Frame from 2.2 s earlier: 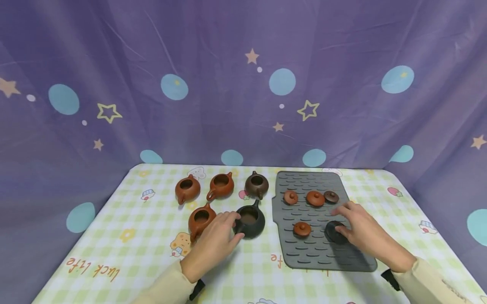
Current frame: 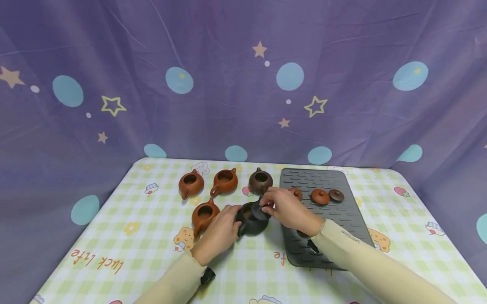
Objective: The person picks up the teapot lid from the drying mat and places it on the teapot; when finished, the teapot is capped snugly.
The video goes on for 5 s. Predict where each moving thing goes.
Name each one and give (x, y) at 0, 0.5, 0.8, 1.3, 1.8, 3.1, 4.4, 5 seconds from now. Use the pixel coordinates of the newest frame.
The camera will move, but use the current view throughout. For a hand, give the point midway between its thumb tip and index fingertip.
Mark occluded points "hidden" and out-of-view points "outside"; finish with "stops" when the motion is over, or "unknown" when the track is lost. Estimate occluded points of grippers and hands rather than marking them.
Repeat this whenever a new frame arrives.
red clay teapot lid: (306, 228) (306, 228) (306, 228) (306, 228) (306, 228) (305, 228) (277, 212) (226, 210)
left hand: (237, 214) (237, 215) (237, 215) (234, 213) (206, 207) (190, 215) stops
right hand: (256, 210) (247, 209) (245, 209) (248, 209) (282, 212) (298, 227) (272, 215) (219, 212)

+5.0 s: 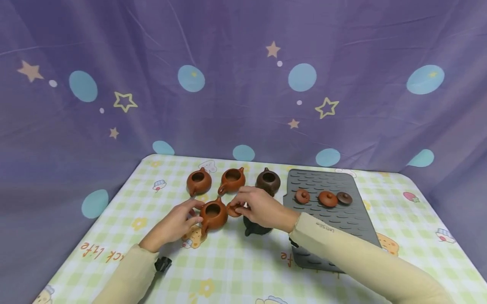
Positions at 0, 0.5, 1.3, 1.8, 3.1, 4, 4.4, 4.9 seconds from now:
red clay teapot lid: (234, 209) (211, 211) stops
dark brown teapot lid: (344, 198) (344, 198) (344, 198) (344, 198) hidden (343, 194) (331, 184) (279, 174)
left hand: (199, 212) (199, 212) (198, 211) (203, 197) (259, 172) (259, 177) stops
right hand: (228, 210) (204, 209) (209, 207) (248, 193) (327, 192) (338, 190) (325, 181) (275, 171)

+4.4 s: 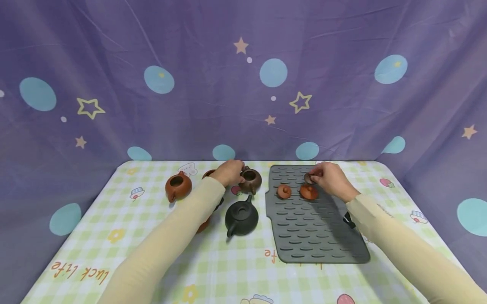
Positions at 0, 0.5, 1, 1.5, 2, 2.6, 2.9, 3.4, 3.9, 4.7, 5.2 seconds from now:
dark brown teapot lid: (310, 178) (258, 172) (247, 175) stops
red clay teapot lid: (309, 193) (309, 193) (309, 193) (309, 193) (309, 193) (308, 192) (308, 192) (307, 192) (306, 191) (254, 178) (219, 177)
left hand: (239, 177) (238, 177) (238, 177) (238, 178) (215, 170) (197, 179) stops
right hand: (304, 176) (254, 170) (242, 171) (243, 172) (280, 176) (302, 190) (303, 190) (303, 191) (302, 188) (248, 176) (214, 174)

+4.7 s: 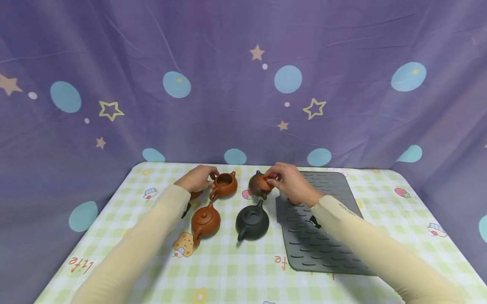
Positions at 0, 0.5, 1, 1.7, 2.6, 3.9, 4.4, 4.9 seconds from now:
red clay teapot lid: (266, 182) (231, 180) (222, 180) stops
left hand: (211, 182) (212, 181) (211, 183) (210, 181) (173, 181) (178, 186) (177, 186) unknown
right hand: (261, 180) (226, 177) (215, 175) (218, 176) (280, 183) (289, 197) (286, 193) (283, 192)

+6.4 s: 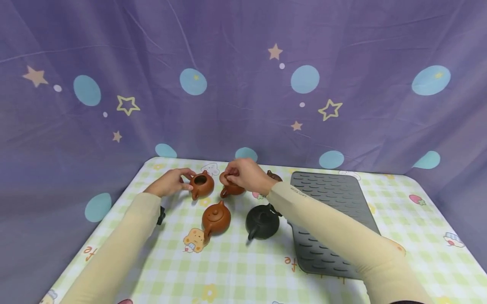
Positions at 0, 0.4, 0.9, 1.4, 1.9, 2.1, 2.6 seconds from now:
small red clay teapot lid: (225, 178) (212, 177) (200, 179) stops
right hand: (220, 177) (206, 174) (194, 174) stops

